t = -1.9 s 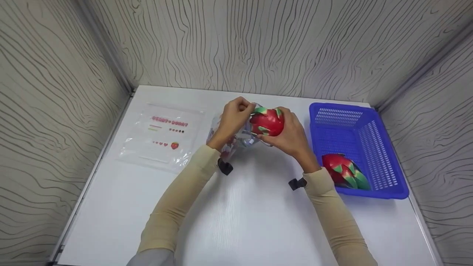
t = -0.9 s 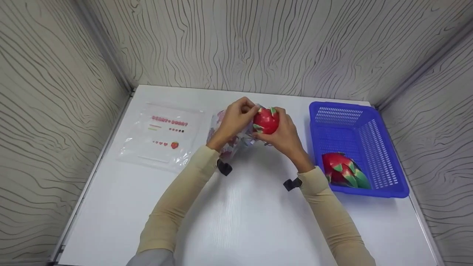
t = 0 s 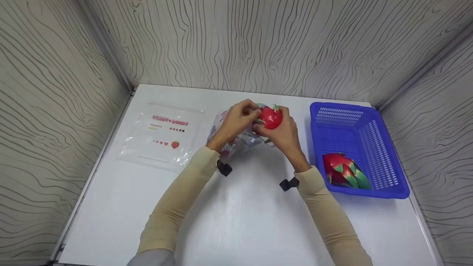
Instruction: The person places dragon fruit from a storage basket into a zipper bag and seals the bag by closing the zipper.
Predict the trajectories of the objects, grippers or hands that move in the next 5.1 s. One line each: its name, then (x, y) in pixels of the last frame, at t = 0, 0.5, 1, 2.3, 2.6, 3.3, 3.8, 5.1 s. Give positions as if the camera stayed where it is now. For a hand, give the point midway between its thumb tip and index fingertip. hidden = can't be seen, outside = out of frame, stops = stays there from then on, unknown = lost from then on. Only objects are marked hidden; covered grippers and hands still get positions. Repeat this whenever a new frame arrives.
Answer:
red and green dragon fruit: (269, 118) (266, 122) (267, 123) (269, 122) (266, 124) (267, 123) (265, 128) (262, 132)
right hand: (272, 123) (268, 127) (268, 129) (272, 128) (268, 130) (271, 130) (268, 135) (264, 141)

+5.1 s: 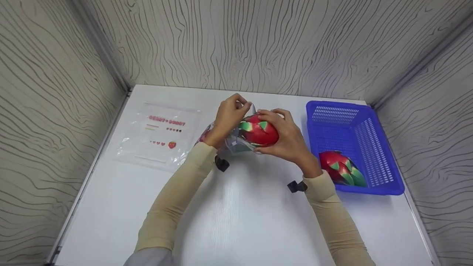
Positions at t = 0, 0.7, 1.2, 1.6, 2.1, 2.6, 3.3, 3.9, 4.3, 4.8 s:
red and green dragon fruit: (259, 131) (255, 131) (256, 127) (258, 123) (262, 119) (257, 120) (255, 122) stops
right hand: (261, 139) (258, 136) (259, 133) (262, 129) (264, 123) (261, 123) (257, 126) (258, 125) (261, 121) (260, 120)

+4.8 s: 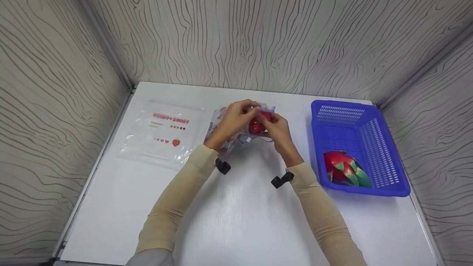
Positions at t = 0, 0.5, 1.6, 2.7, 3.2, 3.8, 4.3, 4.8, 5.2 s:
left hand: (265, 114) (265, 116) (274, 122) (268, 123) (261, 131) (263, 152) (264, 150) (259, 146) (249, 133)
right hand: (264, 119) (261, 119) (263, 131) (270, 138) (283, 140) (291, 131) (287, 135) (287, 133) (288, 127)

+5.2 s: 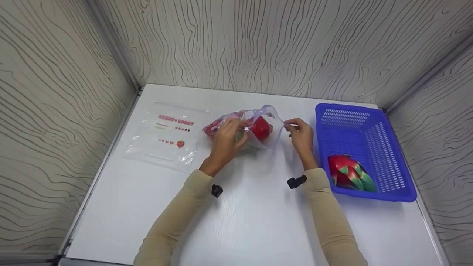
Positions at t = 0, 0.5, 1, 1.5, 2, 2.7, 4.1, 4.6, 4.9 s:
red and green dragon fruit: (259, 129) (260, 123) (269, 132) (270, 133) (268, 132) (268, 130) (260, 133) stops
clear printed bag with purple zipper: (247, 128) (252, 124) (256, 133) (257, 137) (255, 135) (256, 133) (252, 135) stops
left hand: (253, 135) (237, 118) (233, 116) (227, 115) (229, 117) (231, 114) (236, 115) stops
right hand: (293, 130) (295, 122) (302, 119) (308, 120) (307, 122) (306, 118) (235, 103) (231, 114) (233, 116)

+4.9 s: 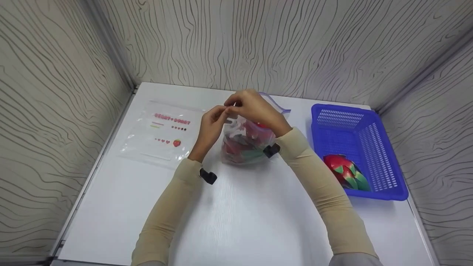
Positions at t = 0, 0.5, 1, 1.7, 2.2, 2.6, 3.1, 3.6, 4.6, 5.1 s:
right hand: (231, 115) (235, 114) (236, 115) (243, 117) (247, 117) (251, 118) (251, 120) (254, 122) (266, 126) (275, 128)

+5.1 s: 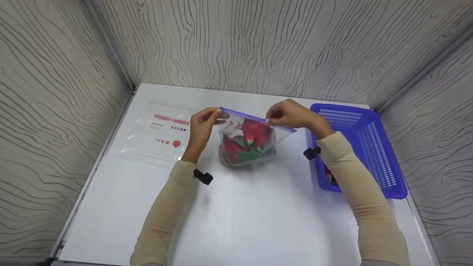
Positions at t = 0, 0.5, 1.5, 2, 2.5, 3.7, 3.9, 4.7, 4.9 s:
left hand: (228, 117) (226, 117) (223, 118) stops
right hand: (274, 128) (280, 129) (285, 131) (280, 129) (282, 129) (293, 130) (292, 130) (284, 133) (280, 133)

